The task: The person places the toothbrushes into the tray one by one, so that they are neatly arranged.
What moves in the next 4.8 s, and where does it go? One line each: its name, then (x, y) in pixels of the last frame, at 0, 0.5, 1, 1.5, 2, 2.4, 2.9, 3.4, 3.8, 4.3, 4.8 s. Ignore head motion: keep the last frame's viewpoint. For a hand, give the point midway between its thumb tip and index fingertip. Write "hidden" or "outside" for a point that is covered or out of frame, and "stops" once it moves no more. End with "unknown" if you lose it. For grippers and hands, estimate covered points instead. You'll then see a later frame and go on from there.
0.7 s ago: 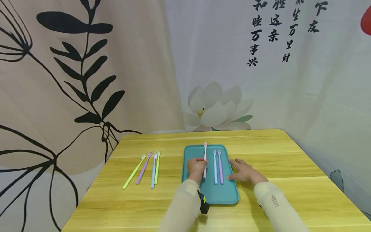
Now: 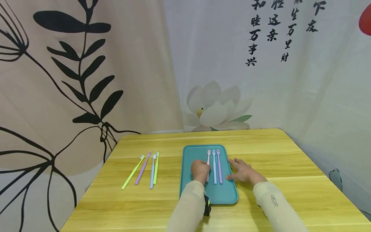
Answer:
left hand: (205, 167) (205, 167) (206, 167) (201, 159) (188, 146) (173, 141) (155, 141) (138, 150) (130, 160) (129, 169) (131, 172)

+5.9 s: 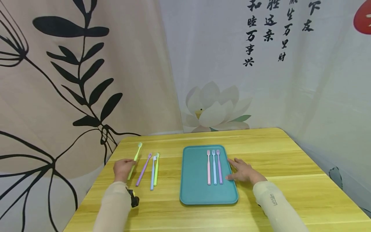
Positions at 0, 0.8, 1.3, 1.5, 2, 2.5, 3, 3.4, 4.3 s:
lime green toothbrush: (134, 161) (159, 156) (172, 154) (177, 154) (189, 156) (198, 161) (203, 165) stops
left hand: (132, 162) (156, 157) (169, 154) (175, 154) (187, 156) (196, 161) (201, 167) (200, 169) (189, 154)

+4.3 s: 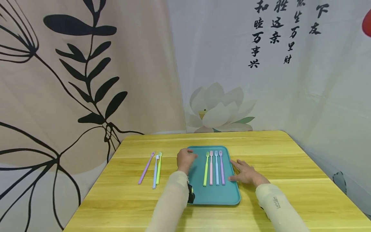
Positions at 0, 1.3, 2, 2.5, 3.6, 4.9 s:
purple toothbrush: (146, 168) (146, 168) (146, 168) (146, 168) (146, 166) (156, 155)
left hand: (192, 154) (152, 149) (144, 158) (143, 165) (142, 168) (154, 155)

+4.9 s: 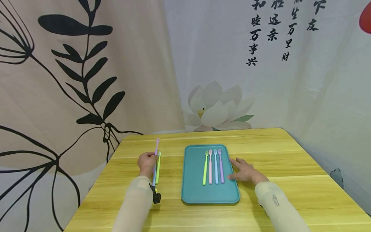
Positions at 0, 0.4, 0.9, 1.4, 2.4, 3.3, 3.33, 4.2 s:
purple toothbrush: (155, 155) (166, 153) (177, 153) (187, 155) (201, 165) stops
left hand: (153, 155) (163, 153) (174, 153) (185, 155) (198, 166) (196, 162) (195, 161) (173, 153)

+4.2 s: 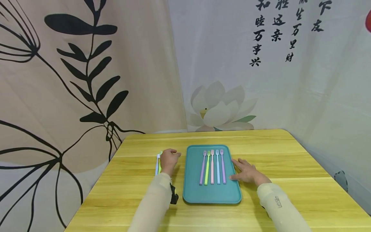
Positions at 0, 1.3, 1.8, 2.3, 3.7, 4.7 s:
light blue toothbrush: (157, 168) (157, 168) (157, 170) (156, 170) (165, 156) (188, 158)
left hand: (175, 152) (153, 164) (153, 166) (153, 167) (162, 155) (184, 156)

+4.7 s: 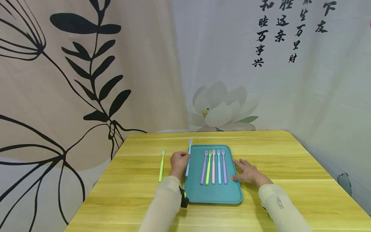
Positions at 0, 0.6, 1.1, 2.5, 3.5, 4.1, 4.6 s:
light blue toothbrush: (189, 157) (196, 161) (199, 165) (200, 169) stops
left hand: (186, 155) (193, 159) (196, 163) (175, 154) (156, 163) (159, 166) (158, 166)

